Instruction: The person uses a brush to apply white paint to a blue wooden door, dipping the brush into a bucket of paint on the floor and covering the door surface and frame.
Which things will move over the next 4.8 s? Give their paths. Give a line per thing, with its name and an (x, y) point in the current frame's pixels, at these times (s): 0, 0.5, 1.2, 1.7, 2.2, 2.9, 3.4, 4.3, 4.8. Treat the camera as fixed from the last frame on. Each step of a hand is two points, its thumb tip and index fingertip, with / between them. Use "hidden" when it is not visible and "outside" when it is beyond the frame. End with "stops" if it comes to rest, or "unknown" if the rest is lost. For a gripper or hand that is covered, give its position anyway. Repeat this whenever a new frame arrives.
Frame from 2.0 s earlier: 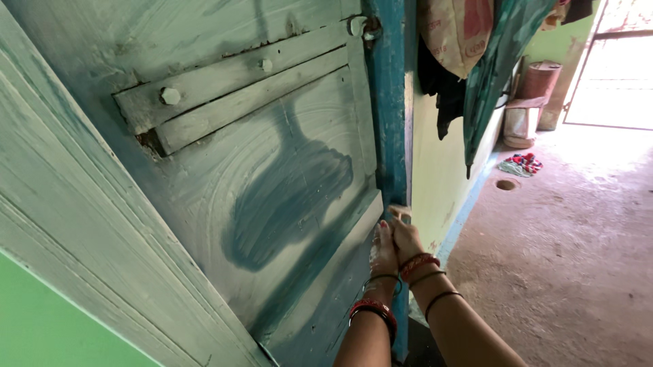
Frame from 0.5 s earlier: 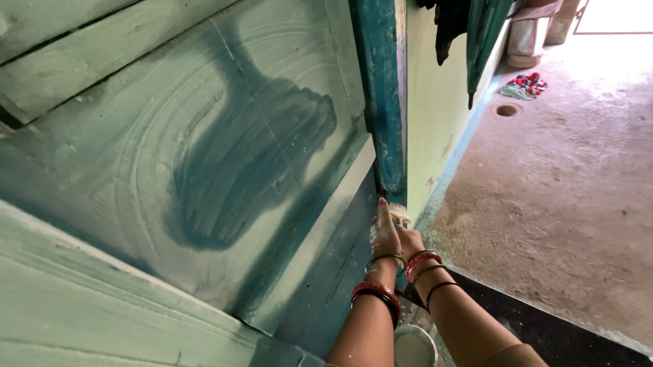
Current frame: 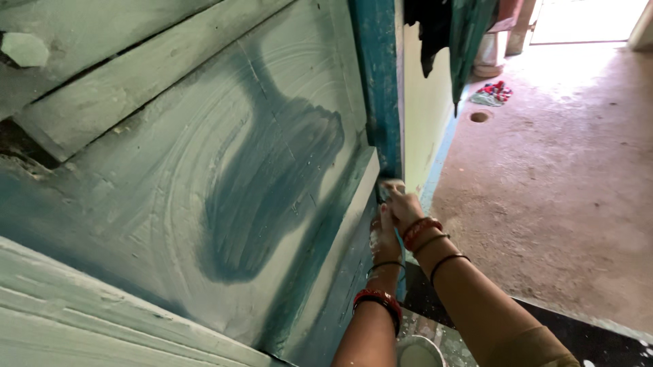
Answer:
paintbrush with orange handle: (391, 189) (378, 120) (377, 150) (389, 208) (384, 193) (383, 77) outside (403, 192) (405, 188)
left hand: (384, 205)/(385, 207) (384, 190)/(382, 183) (369, 189)/(385, 195) (370, 203)/(366, 212) (371, 209)/(366, 202) (370, 175)/(370, 178) (362, 132)/(369, 137) (389, 178)/(382, 185) (417, 201)/(412, 207)
right hand: (389, 185)/(381, 186) (376, 120)/(375, 140) (381, 180)/(377, 185) (389, 225)/(389, 239) (387, 193)/(381, 207) (396, 84)/(380, 94) (388, 15)/(394, 29) (408, 208)/(409, 217) (421, 209)/(410, 212)

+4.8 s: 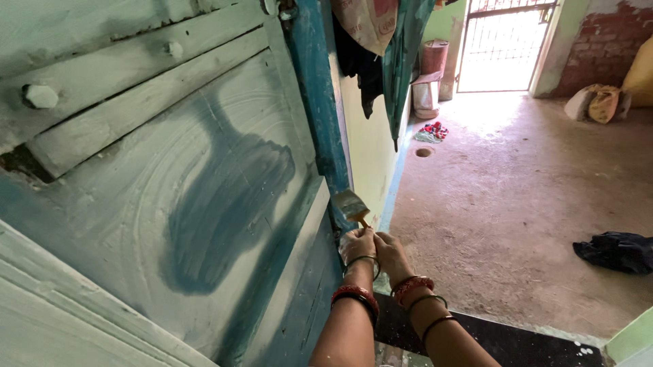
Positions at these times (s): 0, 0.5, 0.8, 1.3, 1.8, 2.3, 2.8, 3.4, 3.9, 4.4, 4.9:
paintbrush with orange handle: (358, 215) (371, 223) (379, 221) (395, 220) (408, 227) (412, 260) (409, 310) (426, 357) (402, 365) outside outside
left hand: (370, 226)/(366, 232) (380, 220)/(370, 232) (388, 223)/(379, 233) (404, 218)/(392, 232) (409, 225)/(406, 239) (402, 264)/(394, 271) (398, 320)/(391, 319) outside outside/(384, 366) (369, 366)/outside (367, 363)/(364, 360)
right hand: (373, 232)/(365, 237) (383, 231)/(383, 227) (391, 234)/(393, 230) (407, 237)/(405, 234) (423, 242)/(417, 240) (428, 272)/(418, 269) (423, 319)/(413, 321) (437, 359)/outside (405, 366)/outside outside outside

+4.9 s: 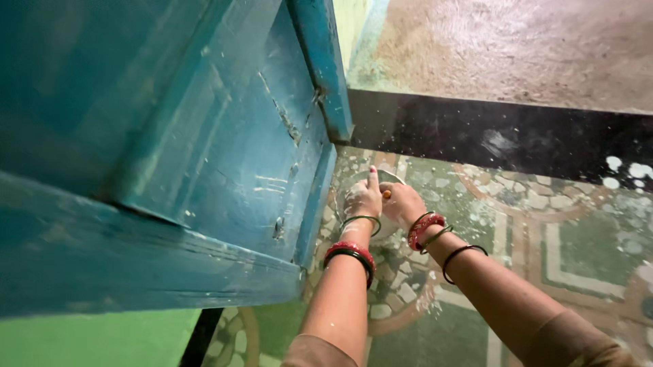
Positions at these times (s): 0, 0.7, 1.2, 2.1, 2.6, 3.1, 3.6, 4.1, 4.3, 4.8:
paintbrush with orange handle: (386, 195) hidden hidden (386, 191) (387, 193) (413, 209) (411, 204) (406, 199) (412, 202) (427, 203)
left hand: (377, 176)/(372, 178) (393, 200)/(381, 199) (388, 201)/(381, 202) (371, 192)/(362, 189) (369, 195)/(360, 192) stops
right hand: (379, 198)/(376, 190) (379, 217)/(379, 209) (384, 213)/(387, 214) (373, 193)/(384, 201) (376, 193)/(388, 196) (401, 206)/(417, 213) (403, 188)/(412, 207) (403, 188)/(406, 182) (406, 187)/(414, 187) (423, 191)/(431, 188)

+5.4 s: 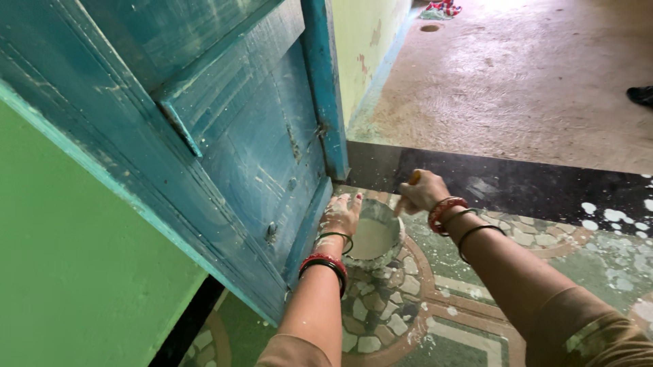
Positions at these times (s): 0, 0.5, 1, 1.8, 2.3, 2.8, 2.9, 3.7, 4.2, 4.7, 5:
paintbrush with orange handle: (404, 198) (382, 193) (385, 181) (382, 174) (385, 181) (391, 185) (393, 183) (412, 211) (399, 191) (389, 179) (379, 184)
left hand: (357, 195)/(346, 195) (384, 203)/(372, 186) (383, 195)/(375, 186) (375, 184)/(374, 185) (383, 197)/(375, 192) (389, 199)/(382, 195) (393, 195)/(386, 191) (391, 199)/(375, 182) (373, 180)/(364, 182) (363, 165)/(357, 177) (354, 165)/(353, 182)
right hand: (402, 186)/(407, 189) (380, 181)/(388, 184) (379, 180)/(388, 180) (377, 173)/(385, 177) (378, 181)/(385, 185) (383, 189)/(390, 190) (387, 186)/(394, 187) (420, 196)/(424, 202) (401, 184)/(401, 189) (383, 175)/(384, 180) (372, 179)/(374, 184)

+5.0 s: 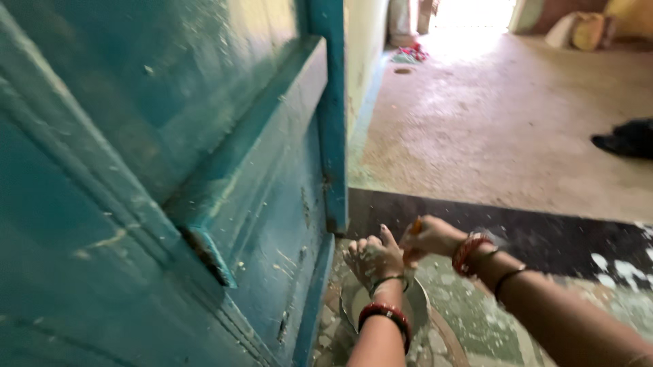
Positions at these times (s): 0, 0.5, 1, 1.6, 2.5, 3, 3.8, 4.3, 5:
paintbrush with orange handle: (411, 248) (386, 270) (384, 268) (387, 271) (431, 129) outside outside outside outside
left hand: (384, 227)/(378, 245) (373, 239)/(362, 260) (373, 239)/(355, 256) (375, 233)/(357, 251) (411, 60)/(400, 74) outside (448, 14)/outside (425, 2)/outside (372, 21)/(365, 21)
right hand: (404, 242)/(405, 248) (378, 264)/(383, 268) (377, 259)/(381, 263) (380, 250)/(384, 257) (442, 108)/(435, 116) outside outside outside (413, 37)/(405, 19)

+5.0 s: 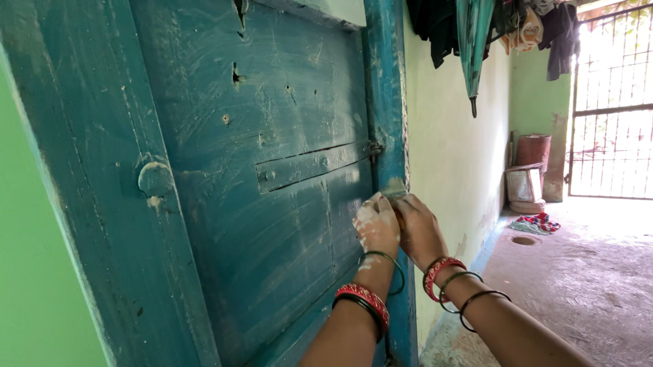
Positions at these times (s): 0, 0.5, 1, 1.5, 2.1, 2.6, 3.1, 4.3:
paintbrush with orange handle: (395, 194) (392, 191) (391, 176) (385, 201) (386, 218) (385, 186) (392, 210) hidden
left hand: (381, 199)/(380, 197) (388, 208)/(392, 212) (384, 209)/(391, 221) (391, 228)/(380, 211) (394, 229)/(383, 212) (393, 231)/(381, 209) (393, 233)/(381, 211) (392, 217)/(369, 211)
right hand: (395, 215)/(389, 204) (396, 218)/(392, 203) (400, 202)/(390, 189) (398, 216)/(390, 209) (394, 234)/(393, 230) (396, 211)/(387, 202) (390, 220)/(388, 213) (408, 260)/(409, 256)

